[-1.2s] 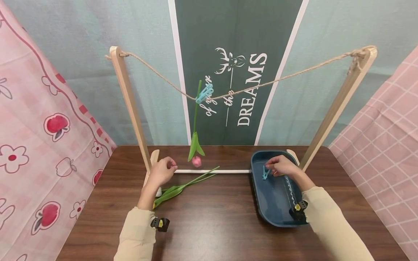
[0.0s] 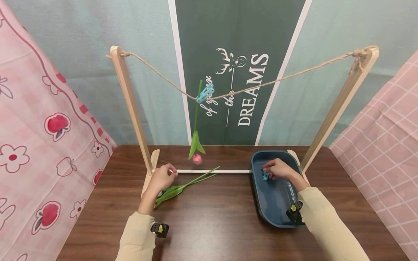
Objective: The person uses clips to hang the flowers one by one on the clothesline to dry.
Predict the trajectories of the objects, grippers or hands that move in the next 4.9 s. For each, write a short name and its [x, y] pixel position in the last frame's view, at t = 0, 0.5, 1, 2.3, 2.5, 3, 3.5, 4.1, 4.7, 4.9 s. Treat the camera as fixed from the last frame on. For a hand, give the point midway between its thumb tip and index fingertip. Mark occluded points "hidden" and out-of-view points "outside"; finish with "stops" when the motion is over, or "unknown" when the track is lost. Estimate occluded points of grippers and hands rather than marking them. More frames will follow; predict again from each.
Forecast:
light blue clothespin: [266, 175] [265, 177] [266, 176] [251, 167] [247, 167] [237, 172] [230, 176] [227, 176] stops
left hand: [179, 175] [179, 176] [181, 174] [194, 174] [198, 174] [213, 178] [227, 183] [229, 184] [225, 181] [223, 181]
right hand: [269, 171] [270, 171] [273, 170] [256, 160] [252, 161] [244, 166] [237, 171] stops

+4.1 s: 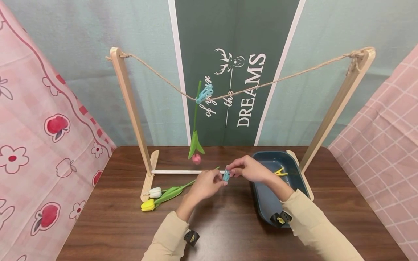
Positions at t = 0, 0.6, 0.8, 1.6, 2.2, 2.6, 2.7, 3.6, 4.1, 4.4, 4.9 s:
left hand: [229, 184] [224, 181] [222, 180] stops

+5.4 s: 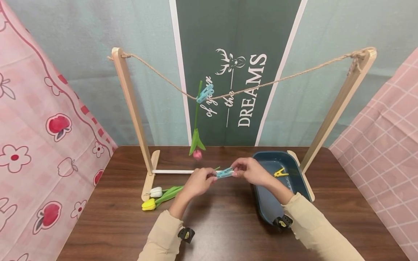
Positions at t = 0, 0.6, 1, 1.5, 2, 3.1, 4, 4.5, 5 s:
light blue clothespin: [225, 173] [226, 172] [228, 171] [231, 172] [232, 171] [233, 173] stops
left hand: [221, 180] [214, 176] [206, 175] [202, 179] [198, 181] [193, 185] stops
right hand: [236, 174] [238, 172] [240, 170] [243, 170] [245, 171] [246, 173] stops

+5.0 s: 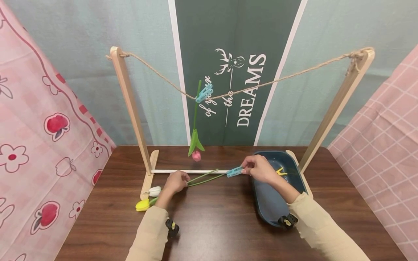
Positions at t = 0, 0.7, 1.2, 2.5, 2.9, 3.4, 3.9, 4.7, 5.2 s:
yellow tulip with green stem: [178, 187] [181, 183] [182, 181] [188, 174] [190, 169] [195, 160] [200, 152] [202, 142] [203, 139]
left hand: [190, 185] [194, 181] [194, 180] [197, 171] [199, 166] [203, 158] [205, 150] [206, 139] [207, 137]

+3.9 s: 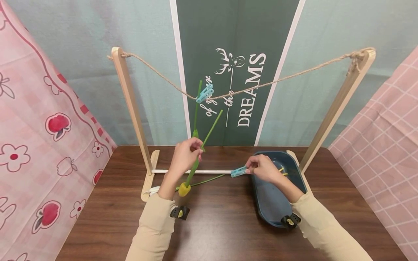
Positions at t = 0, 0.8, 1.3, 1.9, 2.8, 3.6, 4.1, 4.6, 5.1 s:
light blue clothespin: [238, 172] [239, 172] [239, 172] [239, 172] [239, 169] [237, 158] [234, 153] [233, 149] [233, 145]
yellow tulip with green stem: [201, 152] [203, 141] [204, 139] [206, 135] [207, 132] stops
left hand: [206, 149] [207, 139] [208, 136] [210, 133] [211, 129] stops
right hand: [252, 171] [251, 171] [252, 171] [251, 171] [252, 168] [250, 157] [249, 152] [247, 148] [247, 144]

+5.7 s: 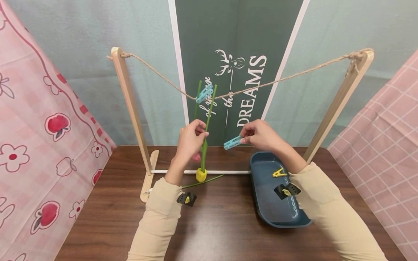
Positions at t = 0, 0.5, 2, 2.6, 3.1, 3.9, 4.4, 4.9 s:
light blue clothespin: [233, 143] [233, 139] [233, 124] [230, 118] [228, 113] [227, 107] [227, 102] [224, 98]
right hand: [246, 141] [246, 137] [246, 122] [244, 114] [243, 109] [242, 102] [241, 98] [240, 93]

